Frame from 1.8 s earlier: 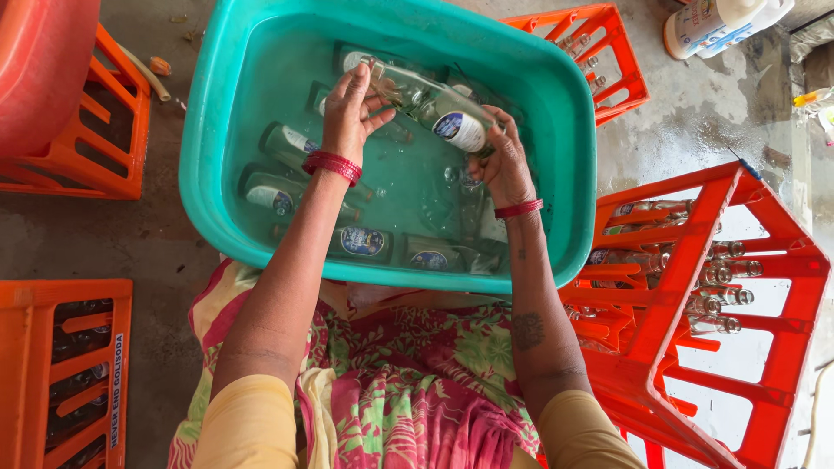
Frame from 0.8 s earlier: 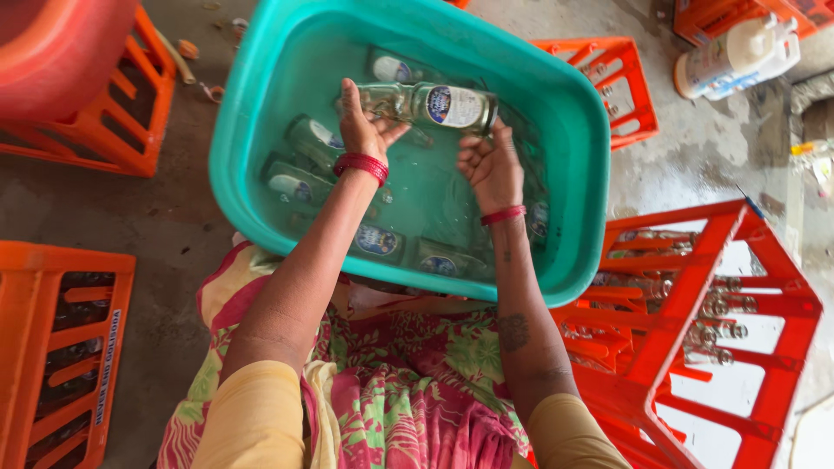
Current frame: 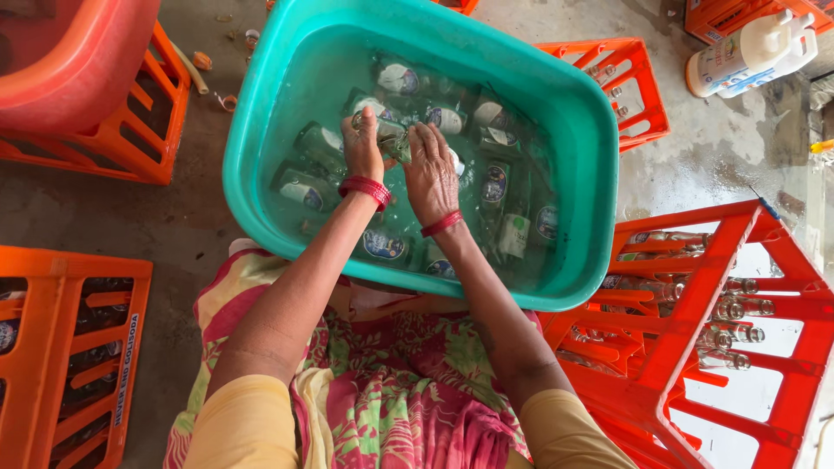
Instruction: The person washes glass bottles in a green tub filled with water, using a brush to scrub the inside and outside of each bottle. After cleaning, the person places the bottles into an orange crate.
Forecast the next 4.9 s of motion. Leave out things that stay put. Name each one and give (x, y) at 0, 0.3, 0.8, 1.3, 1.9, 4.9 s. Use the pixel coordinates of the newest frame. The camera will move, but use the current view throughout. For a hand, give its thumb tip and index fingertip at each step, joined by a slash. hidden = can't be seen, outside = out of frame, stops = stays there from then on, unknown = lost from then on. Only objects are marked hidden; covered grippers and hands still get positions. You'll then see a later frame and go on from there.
clear glass soda bottle with blue-white label: (401, 142) (403, 117) (454, 118) (488, 121) (493, 131) (500, 454)
left hand: (363, 103)/(366, 109) (355, 85)/(356, 85) (376, 84)/(396, 81) (410, 101)/(409, 83) (420, 108)/(424, 113) (378, 272)/(390, 249)
right hand: (405, 164)/(412, 125) (416, 190)/(413, 177) (511, 144)/(529, 110) (544, 145)/(575, 109) (558, 147)/(584, 112) (485, 447)/(504, 431)

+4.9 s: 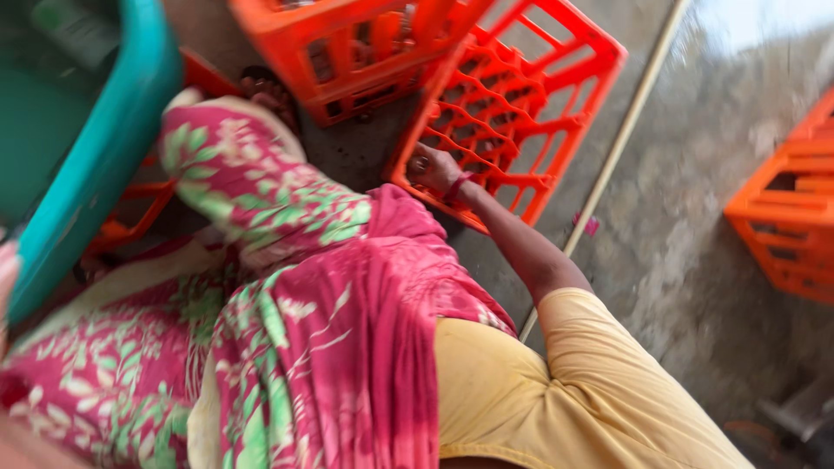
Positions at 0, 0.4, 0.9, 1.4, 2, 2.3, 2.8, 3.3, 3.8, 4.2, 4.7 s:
left hand: (61, 252)/(31, 228) (65, 239)/(33, 213) (38, 183)/(2, 155) outside outside outside outside outside outside outside outside
right hand: (405, 175)/(402, 148) (443, 162)/(420, 157) (86, 127)/(71, 121) outside outside outside outside outside outside outside outside

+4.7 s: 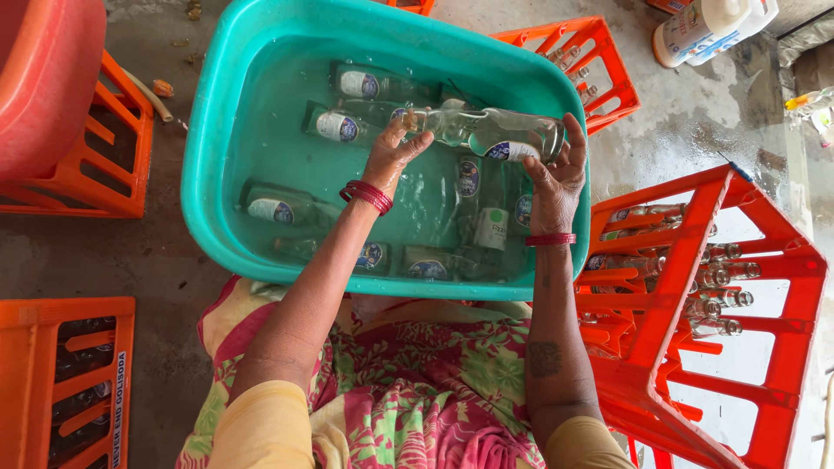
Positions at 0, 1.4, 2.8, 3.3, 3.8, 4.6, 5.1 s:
clear glass soda bottle with blue-white label: (485, 132) (488, 133) (488, 135) (497, 136) (409, 172) (385, 182) (389, 189)
left hand: (427, 137)/(425, 114) (445, 135)/(437, 105) (416, 144)/(419, 130) (421, 148)/(428, 141) (361, 151)/(355, 162) (330, 157)/(336, 142) (331, 162)/(335, 144)
right hand: (524, 160)/(567, 117) (532, 155)/(539, 124) (529, 158)/(566, 109) (535, 158)/(571, 108) (438, 196)/(444, 150) (414, 221)/(414, 178) (416, 223)/(415, 181)

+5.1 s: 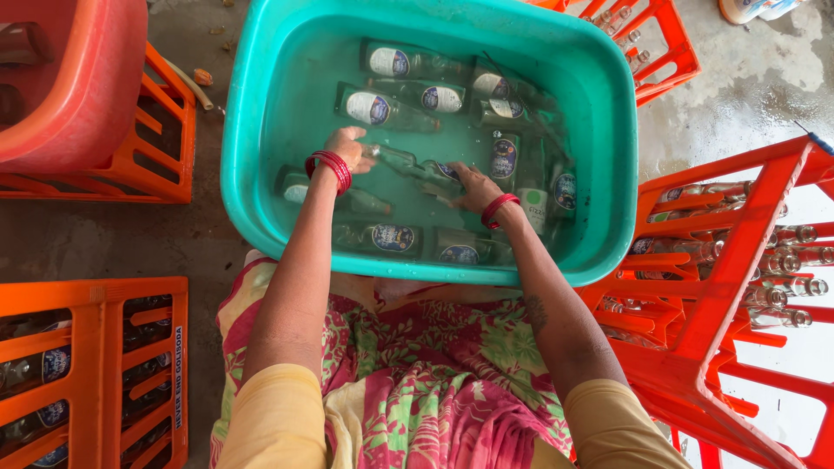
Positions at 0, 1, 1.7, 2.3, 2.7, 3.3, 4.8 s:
clear glass soda bottle with blue-white label: (421, 171) (419, 170) (399, 147) (453, 100) (495, 99) (495, 101) (394, 120)
left hand: (362, 145)/(366, 127) (364, 145)/(369, 126) (359, 117)/(352, 102) (383, 91)/(379, 63) (416, 99)/(412, 70) (423, 106)/(406, 75) (354, 69)/(364, 31)
right hand: (449, 206)/(448, 162) (450, 208)/(447, 163) (435, 189)/(438, 135) (517, 124)/(532, 78) (565, 117)/(586, 72) (561, 119)/(591, 72) (455, 193)/(465, 113)

